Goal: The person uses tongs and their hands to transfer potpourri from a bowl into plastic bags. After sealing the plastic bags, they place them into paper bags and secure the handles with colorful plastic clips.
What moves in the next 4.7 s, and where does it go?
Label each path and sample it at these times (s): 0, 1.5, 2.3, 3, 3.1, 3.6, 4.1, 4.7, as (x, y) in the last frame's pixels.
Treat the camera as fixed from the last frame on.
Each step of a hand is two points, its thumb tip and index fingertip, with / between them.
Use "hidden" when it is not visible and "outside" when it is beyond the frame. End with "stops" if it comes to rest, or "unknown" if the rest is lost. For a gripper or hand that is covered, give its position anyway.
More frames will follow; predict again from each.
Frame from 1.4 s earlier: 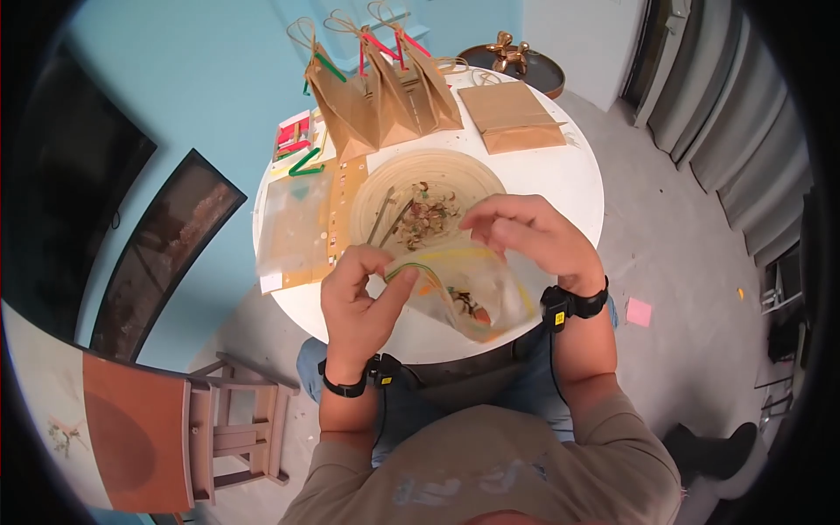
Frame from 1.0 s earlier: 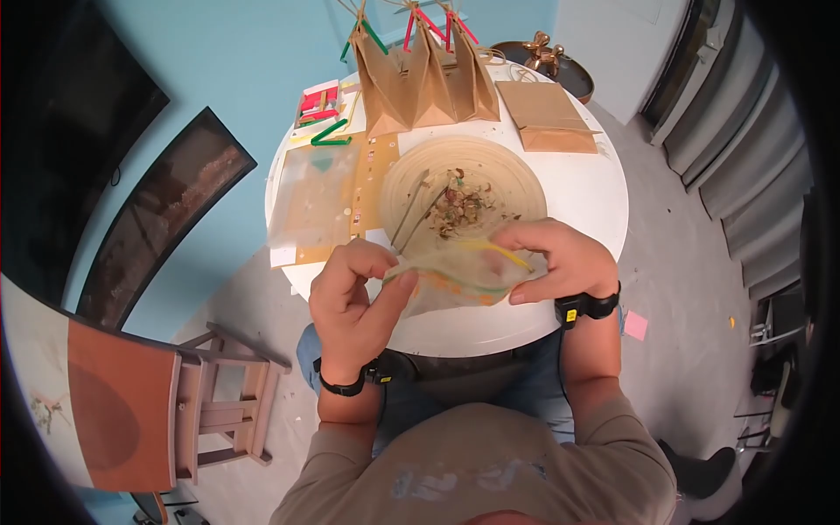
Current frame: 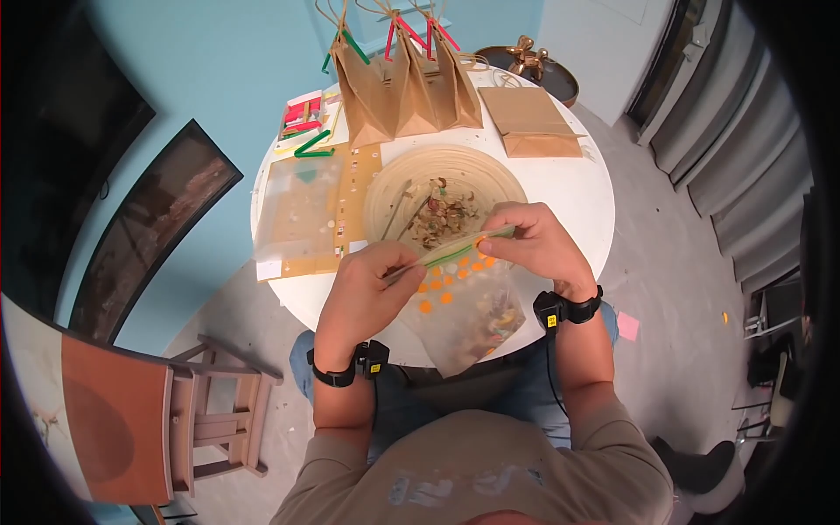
clear zip bag with orange dots and potpourri: (459, 304) (469, 312) (483, 343) (483, 327) (481, 325) (487, 316) (483, 322) (489, 328)
left hand: (418, 270)/(411, 267) (436, 278)/(430, 275) (471, 306)/(466, 303) (440, 299)/(434, 293) (436, 292)/(430, 290) (441, 281)/(434, 277) (460, 289)/(453, 286) (471, 298)/(464, 288)
right hand: (479, 245)/(480, 241) (468, 264)/(469, 256) (493, 300)/(492, 297) (513, 293)/(509, 281) (511, 290)/(508, 279) (507, 269)/(511, 265) (517, 299)/(516, 284) (513, 294)/(515, 283)

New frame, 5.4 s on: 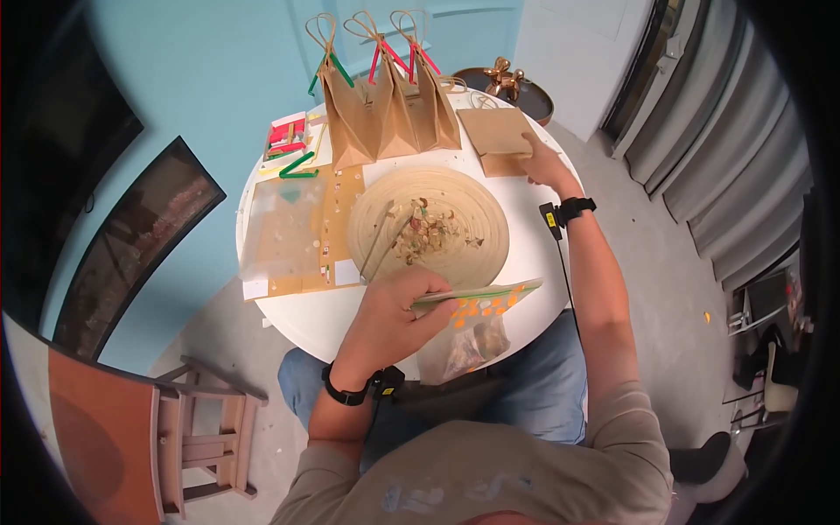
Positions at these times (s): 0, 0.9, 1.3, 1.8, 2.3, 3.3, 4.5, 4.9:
clear zip bag with orange dots and potpourri: (470, 332) (463, 340) (458, 329) (520, 269) (569, 266) (620, 401) (542, 384) (530, 369)
brown paper bag with handles: (500, 140) (444, 192) (444, 192) (445, 181) (467, 166) (453, 395) (352, 372) (394, 323)
left hand: (447, 305)/(443, 294) (434, 304)/(438, 295) (427, 289)/(428, 277) (399, 223)/(379, 231) (421, 165)/(411, 168) (532, 463)/(510, 449) (437, 433)/(392, 440) (436, 428)/(404, 437)
right hand: (524, 159)/(522, 148) (551, 200)/(541, 170) (510, 304)/(488, 284) (570, 250)/(555, 238) (620, 247)/(602, 244) (605, 342)/(561, 338) (518, 348)/(465, 341) (500, 331)/(458, 307)

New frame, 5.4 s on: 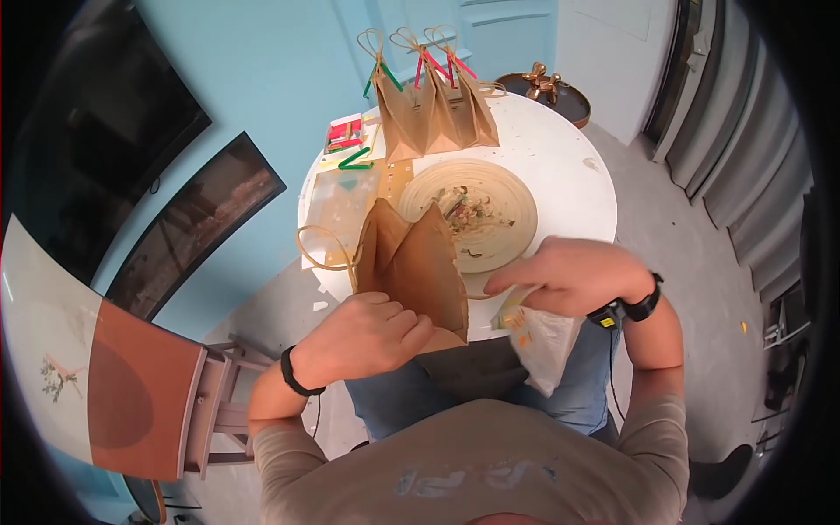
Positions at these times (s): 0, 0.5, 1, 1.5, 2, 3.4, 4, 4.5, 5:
clear zip bag with orange dots and potpourri: (543, 336) (447, 194) (379, 191) (367, 250) (389, 241) hidden hidden hidden hidden
brown paper bag with handles: (412, 273) (409, 282) (401, 267) (373, 244) (387, 255) (410, 263) (444, 252) (571, 140) (526, 105)
left hand: (417, 338)/(405, 331) (410, 326)/(414, 313) (415, 320)/(425, 304) (408, 308)/(412, 301) (425, 300)/(410, 297) (404, 292)/(380, 266) (370, 261)/(354, 234) (319, 248)/(304, 222) (321, 233)/(309, 216)
right hand: (526, 297)/(495, 279) (500, 134)/(473, 136) (416, 146)/(398, 146) (406, 273)/(400, 245) (427, 226)/(432, 225) (458, 299)/(454, 218) (490, 237)/(500, 252) (621, 123)/(622, 140) (544, 76)/(547, 85)

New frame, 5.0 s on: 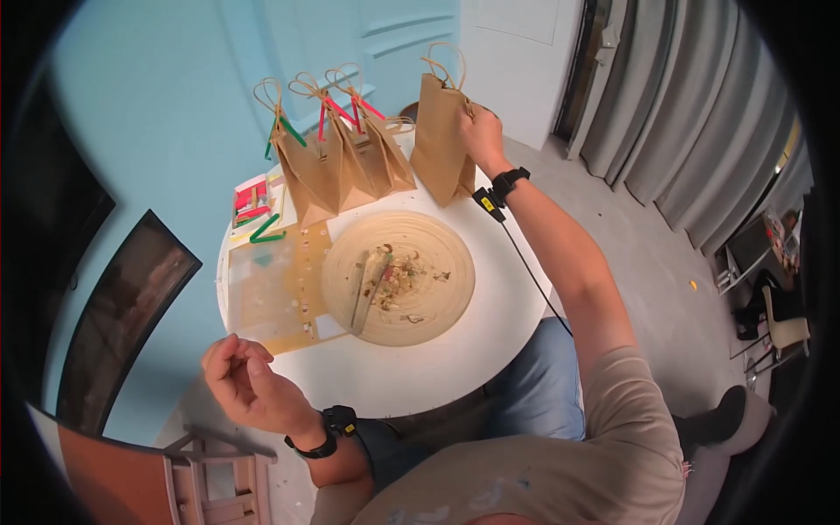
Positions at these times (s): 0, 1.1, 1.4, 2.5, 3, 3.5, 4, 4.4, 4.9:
brown paper bag with handles: (442, 142) (423, 136) stops
green plastic sealing clip: (265, 232) (265, 232) (265, 232) (256, 240) (258, 244) (243, 213) (384, 55) (454, 58) (418, 65)
left hand: (248, 355)/(230, 339) (211, 344)/(195, 331) (207, 340)/(193, 328) (193, 347)/(186, 335) (196, 348)/(187, 336) (188, 351)/(182, 341) (195, 348)/(189, 336) (216, 331)/(207, 319) (226, 322)/(217, 311)
right hand: (460, 107)/(463, 116) (425, 150)/(440, 146) (427, 148)/(439, 143) (274, 242)/(273, 242) (283, 245)/(281, 243) (269, 213)/(271, 213) (410, 65)/(412, 70) (454, 74)/(451, 79) (430, 81)/(428, 89)

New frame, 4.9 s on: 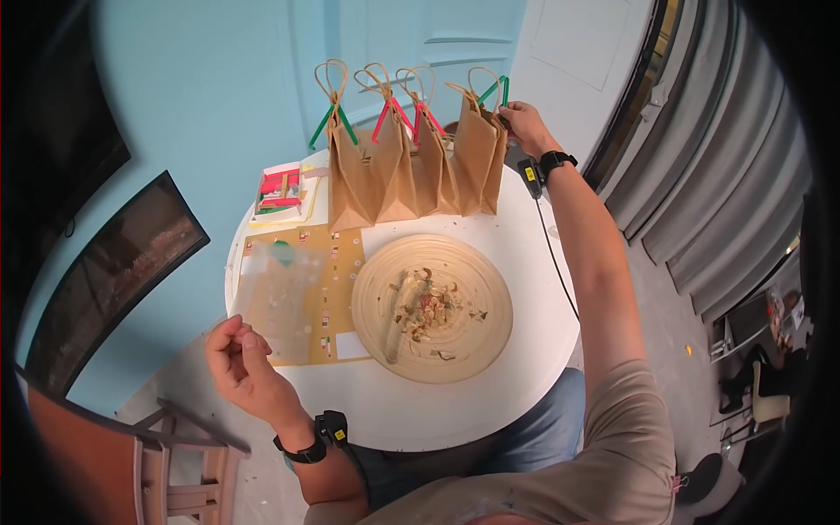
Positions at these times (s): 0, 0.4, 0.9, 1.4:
green plastic sealing clip: (496, 89) (479, 100) (465, 120) (465, 120)
right hand: (499, 107)/(496, 115) (489, 118)/(485, 120) (487, 132)/(492, 129) (475, 102)/(504, 94)

